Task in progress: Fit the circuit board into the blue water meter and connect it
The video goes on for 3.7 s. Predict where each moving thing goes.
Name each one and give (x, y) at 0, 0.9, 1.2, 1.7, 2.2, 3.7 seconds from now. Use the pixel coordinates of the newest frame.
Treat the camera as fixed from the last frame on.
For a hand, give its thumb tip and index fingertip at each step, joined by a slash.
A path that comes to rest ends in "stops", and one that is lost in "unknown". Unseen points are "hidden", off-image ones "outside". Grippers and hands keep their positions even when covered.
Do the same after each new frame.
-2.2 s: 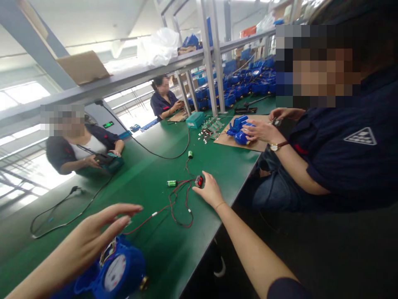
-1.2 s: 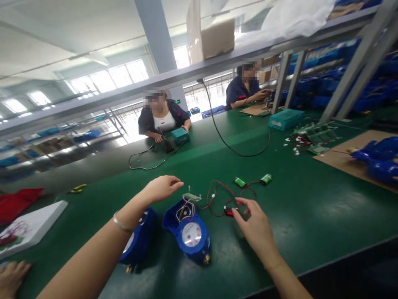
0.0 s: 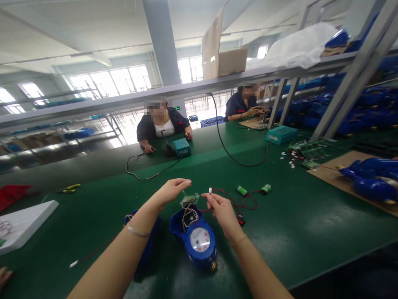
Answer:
blue water meter: (195, 236) (195, 236) (195, 236) (208, 229) (191, 237) (151, 269)
green circuit board with lead: (189, 200) (194, 200) (195, 200) (194, 200) (193, 199) outside
left hand: (193, 182)/(193, 184) (213, 180)/(212, 189) (213, 178)/(213, 184) (208, 207)/(206, 191) (192, 229)/(180, 225) outside/(144, 250)
right hand: (206, 194)/(201, 197) (205, 195)/(204, 208) (218, 202)/(211, 210) (222, 217)/(215, 220) (204, 253)/(198, 256) (147, 250)/(166, 210)

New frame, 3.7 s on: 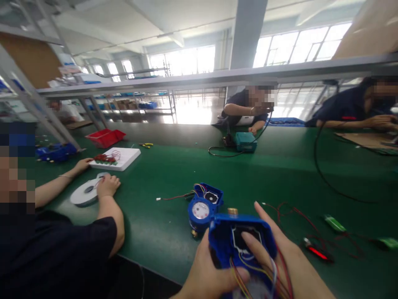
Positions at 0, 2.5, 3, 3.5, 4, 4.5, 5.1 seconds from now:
blue water meter: (243, 249) hidden (101, 194) stops
blue water meter: (204, 208) (204, 208) (204, 208) (204, 208) (205, 209) (239, 249) (251, 260)
battery tester with red display and wires: (317, 250) (317, 250) (322, 253) (280, 221) (248, 202) stops
green circuit board with lead: hidden (191, 196) (191, 196) (191, 196) (190, 196) (210, 236) (212, 227)
right hand: (245, 231)/(254, 202) (326, 269)/(322, 261) (316, 253)/(324, 239) (273, 220)/(271, 214) (241, 205)/(250, 196) (252, 241)/(252, 222) (270, 251)/(265, 231)

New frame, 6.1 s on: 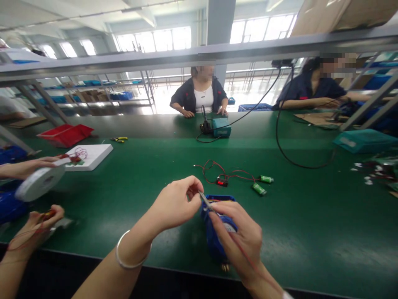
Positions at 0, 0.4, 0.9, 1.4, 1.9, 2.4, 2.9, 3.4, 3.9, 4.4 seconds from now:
green circuit board with lead: (206, 201) (216, 199) (215, 199) (213, 199) (213, 199) (217, 202) stops
left hand: (198, 194)/(201, 194) (207, 204)/(212, 189) (203, 200)/(217, 201) (201, 199)/(211, 216) (203, 200)/(207, 218) (213, 205)/(208, 194) (216, 207)/(209, 195) (217, 204)/(210, 195) (195, 166)/(196, 161) (205, 174)/(203, 177)
right hand: (212, 213)/(212, 204) (227, 198)/(228, 192) (224, 197)/(228, 191) (223, 198)/(227, 193) (221, 199)/(222, 191) (224, 204)/(222, 195) (237, 206)/(240, 197) (255, 189)/(251, 189) (244, 184)/(234, 190) (230, 182)/(224, 188)

